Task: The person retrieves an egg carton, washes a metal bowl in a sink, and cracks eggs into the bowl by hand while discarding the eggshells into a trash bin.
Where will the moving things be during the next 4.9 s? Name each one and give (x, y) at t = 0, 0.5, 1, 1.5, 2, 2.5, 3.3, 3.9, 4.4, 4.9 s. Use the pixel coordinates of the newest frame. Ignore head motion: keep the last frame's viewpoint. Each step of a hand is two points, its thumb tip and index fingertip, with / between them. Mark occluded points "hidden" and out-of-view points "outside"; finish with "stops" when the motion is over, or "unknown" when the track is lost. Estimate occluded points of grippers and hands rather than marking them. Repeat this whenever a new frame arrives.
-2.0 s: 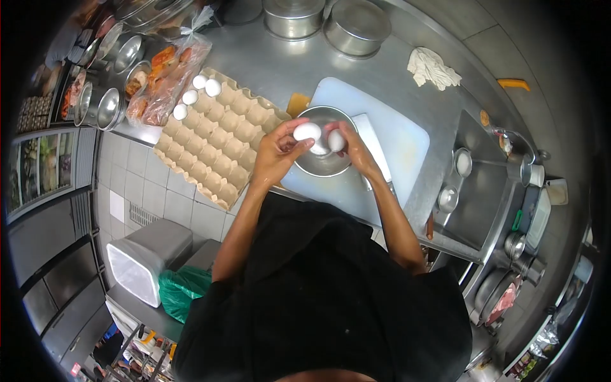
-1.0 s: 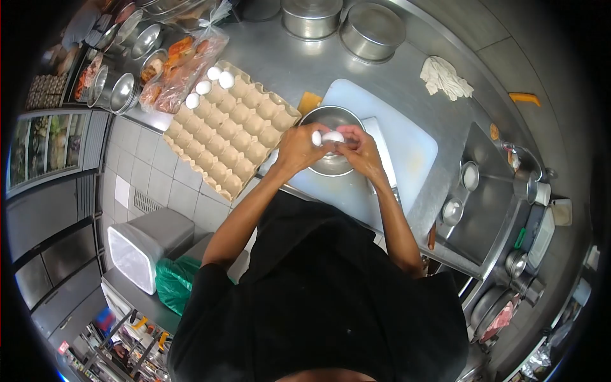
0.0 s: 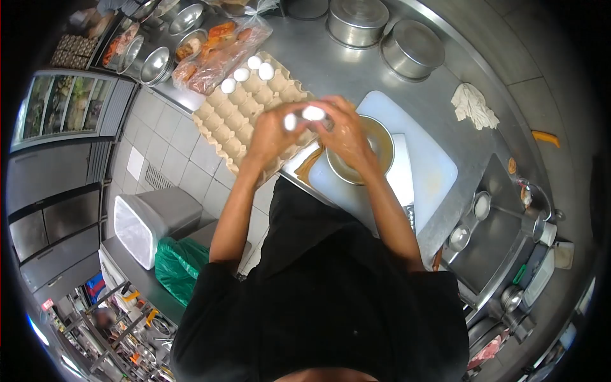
white egg: (291, 121) (303, 107) stops
white egg: (313, 114) (352, 132) (383, 148) (371, 150) (385, 130) (383, 157) (363, 155) (394, 152) (384, 149) (363, 139)
white egg: (266, 71) (267, 70) (267, 69) (265, 73) (347, 127) (362, 146) (332, 140) (286, 122) stops
white egg: (228, 86) (228, 86) (228, 86) (228, 86) (228, 86) (228, 86) (228, 86) (228, 86) (223, 88) (347, 136)
left hand: (309, 123)/(307, 104) (295, 75)/(268, 66) (275, 72)/(259, 59) (270, 72)/(261, 60) (345, 132)/(345, 112) (361, 156)/(364, 134) (332, 149)/(335, 128) (251, 101)/(237, 88) (223, 87)/(222, 85) (347, 143)/(346, 125)
right hand: (319, 123)/(314, 104) (343, 140)/(350, 119) (378, 146)/(386, 134) (363, 151)/(372, 138) (374, 138)/(389, 117) (373, 147)/(373, 136) (343, 157)/(349, 133) (387, 145)/(389, 133) (375, 148)/(386, 133) (357, 143)/(368, 125)

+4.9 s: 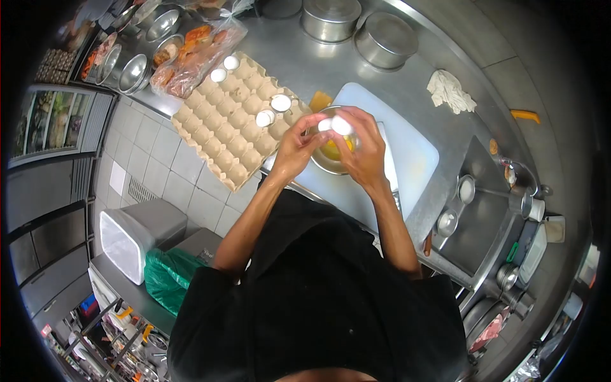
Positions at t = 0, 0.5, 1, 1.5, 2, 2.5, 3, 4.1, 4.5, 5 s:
green-lined trash bin: (174, 275) (174, 275) (174, 275) (174, 275) (174, 275) (174, 275) (174, 275) (174, 275) (170, 306) (176, 288)
white egg: (342, 124) (358, 144) (355, 144) (353, 145) (350, 145) (350, 145) hidden (278, 106) stops
white egg: (326, 125) (333, 127) (348, 148) (337, 149) (333, 150) (334, 148) (338, 141) (186, 181) hidden hidden
left hand: (326, 132)/(324, 115) (335, 134)/(332, 118) (339, 146)/(342, 149) (342, 160)/(339, 142) (344, 154)/(348, 133) (346, 153)/(350, 134) (341, 149)/(352, 129) (190, 169)/(181, 169) (192, 275)/(190, 278) (192, 280)/(190, 282)
right hand: (337, 129)/(346, 110) (374, 121)/(348, 123) (348, 140)/(343, 122) (346, 153)/(341, 135) (353, 154)/(352, 133) (355, 155)/(352, 133) (364, 149)/(355, 132) (267, 92)/(263, 77) (317, 58)/(319, 49) (375, 145)/(381, 134)

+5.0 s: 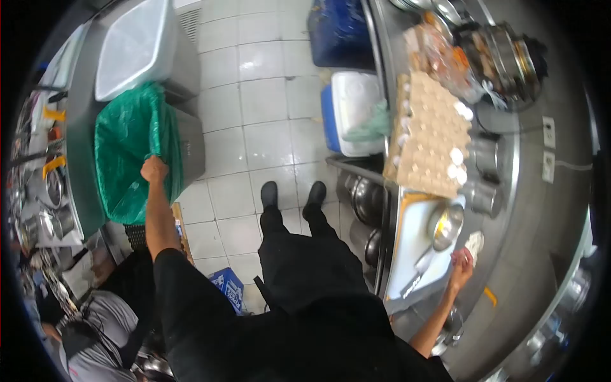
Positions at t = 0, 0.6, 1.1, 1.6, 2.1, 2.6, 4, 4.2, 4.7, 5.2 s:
green-lined trash bin: (140, 153) (252, 160) (317, 157) stops
white egg: (456, 156) (456, 156) (456, 156) (461, 160) (403, 156) (408, 205) hidden hidden hidden hidden
white egg: (461, 176) (461, 176) (462, 174) (459, 178) (462, 178) hidden (452, 238) (439, 230) (450, 222) (473, 243)
white egg: (453, 172) (453, 172) (453, 172) (455, 175) (459, 174) (423, 209) hidden hidden hidden hidden
white egg: (460, 108) (460, 108) (460, 108) (460, 108) (460, 108) (460, 108) (363, 176) (374, 188) (400, 218) (456, 230)
left hand: (162, 162)/(158, 161) (295, 173)/(284, 164) (388, 156)/(386, 147) (454, 161)/(464, 153) (402, 164)/(394, 144) (451, 191)/(432, 165) (380, 179)/(375, 173) (331, 173)/(322, 173) (408, 228)/(406, 215) (460, 242)/(465, 226)
right hand: (461, 250)/(464, 246) (459, 205)/(476, 196) (451, 174)/(463, 169) (455, 177)/(463, 174) (460, 174)/(469, 172) (421, 223)/(436, 190) (462, 236)/(460, 229) (450, 230)/(446, 222) (455, 226)/(460, 213) (475, 246)/(484, 239)

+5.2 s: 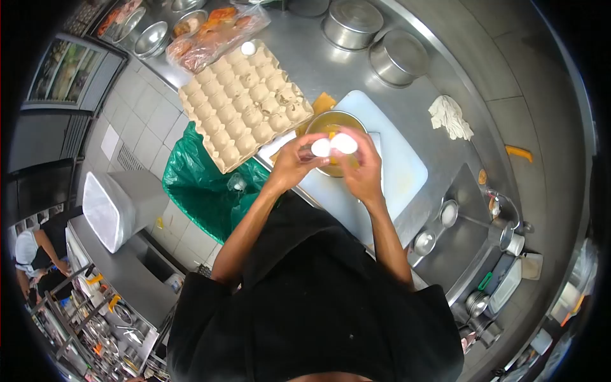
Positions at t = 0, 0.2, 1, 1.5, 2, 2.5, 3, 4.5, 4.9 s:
white egg: (345, 143) (360, 149) (348, 144) (349, 145) (315, 159) (314, 141) (369, 142) (369, 150) (354, 156)
white egg: (321, 147) (332, 147) (323, 148) (332, 148) (300, 152) hidden hidden hidden hidden
white egg: (248, 48) (248, 48) (248, 48) (248, 48) (248, 48) (248, 48) (254, 42) (343, 141) (336, 149)
left hand: (328, 157)/(326, 133) (336, 158)/(335, 135) (342, 142)/(338, 147) (339, 151)/(347, 132) (315, 156)/(318, 132) (306, 104)/(290, 90) (267, 50)/(260, 38) (337, 144)/(343, 134) (330, 154)/(341, 137)
right hand: (338, 148)/(342, 129) (361, 140)/(357, 131) (348, 148)/(347, 128) (348, 154)/(349, 135) (307, 172)/(307, 146) (305, 150)/(318, 129) (363, 140)/(371, 126) (357, 148)/(355, 137) (344, 152)/(349, 135)

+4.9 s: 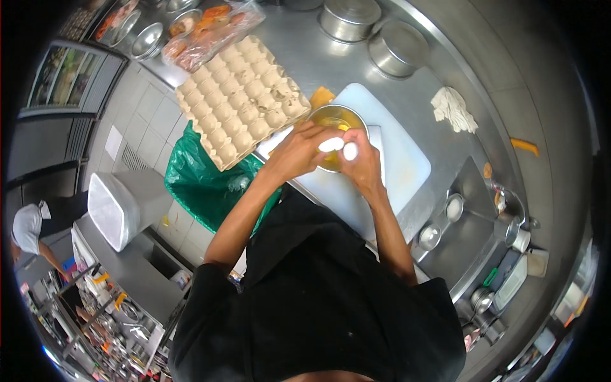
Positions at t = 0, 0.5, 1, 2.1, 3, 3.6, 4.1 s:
cardboard egg tray: (242, 100) (236, 101) (303, 40) (332, 34) stops
white egg: (350, 151) (301, 99) (384, 100) (354, 125) (352, 150) (358, 150) (321, 164)
white egg: hidden hidden hidden (322, 122) (333, 145) (336, 141) (280, 159)
left hand: (326, 149)/(337, 132) (213, 178)/(204, 167) (249, 103)/(227, 82) (320, 129)/(318, 107) (333, 150)/(334, 134) (332, 147)/(340, 132) (280, 171)/(280, 148)
right hand: (341, 147)/(344, 129) (290, 100)/(303, 83) (358, 90)/(371, 82) (346, 127)/(356, 105) (338, 149)/(339, 135) (351, 149)/(348, 133) (303, 168)/(303, 139)

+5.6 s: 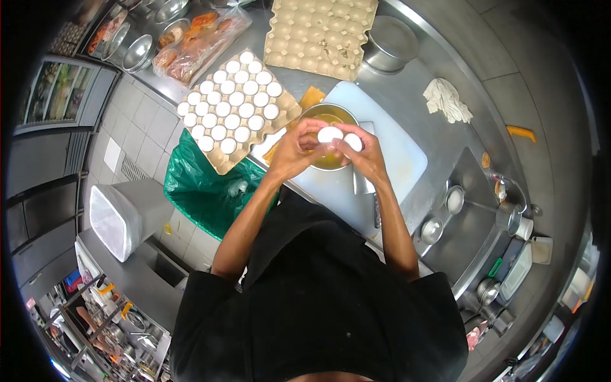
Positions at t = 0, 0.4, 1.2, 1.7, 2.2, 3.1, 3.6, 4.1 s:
white egg: (352, 142) (353, 148) (329, 149) (333, 129) (349, 144) (353, 146) (271, 167) (330, 154)
white egg: (228, 145) (228, 145) (226, 146) (293, 138) (324, 138) (330, 138) (250, 171) hidden
left hand: (330, 146)/(325, 124) (328, 146)/(327, 129) (234, 153)/(220, 137) (296, 148)/(286, 125) (327, 146)/(321, 126) (325, 140)/(334, 128) (250, 182)/(249, 157) (214, 148)/(202, 139)
right hand: (334, 140)/(335, 124) (340, 148)/(340, 130) (310, 151)/(317, 124) (322, 131)/(331, 110) (333, 139)/(336, 124) (348, 144)/(340, 127) (261, 168)/(256, 151) (325, 136)/(318, 137)

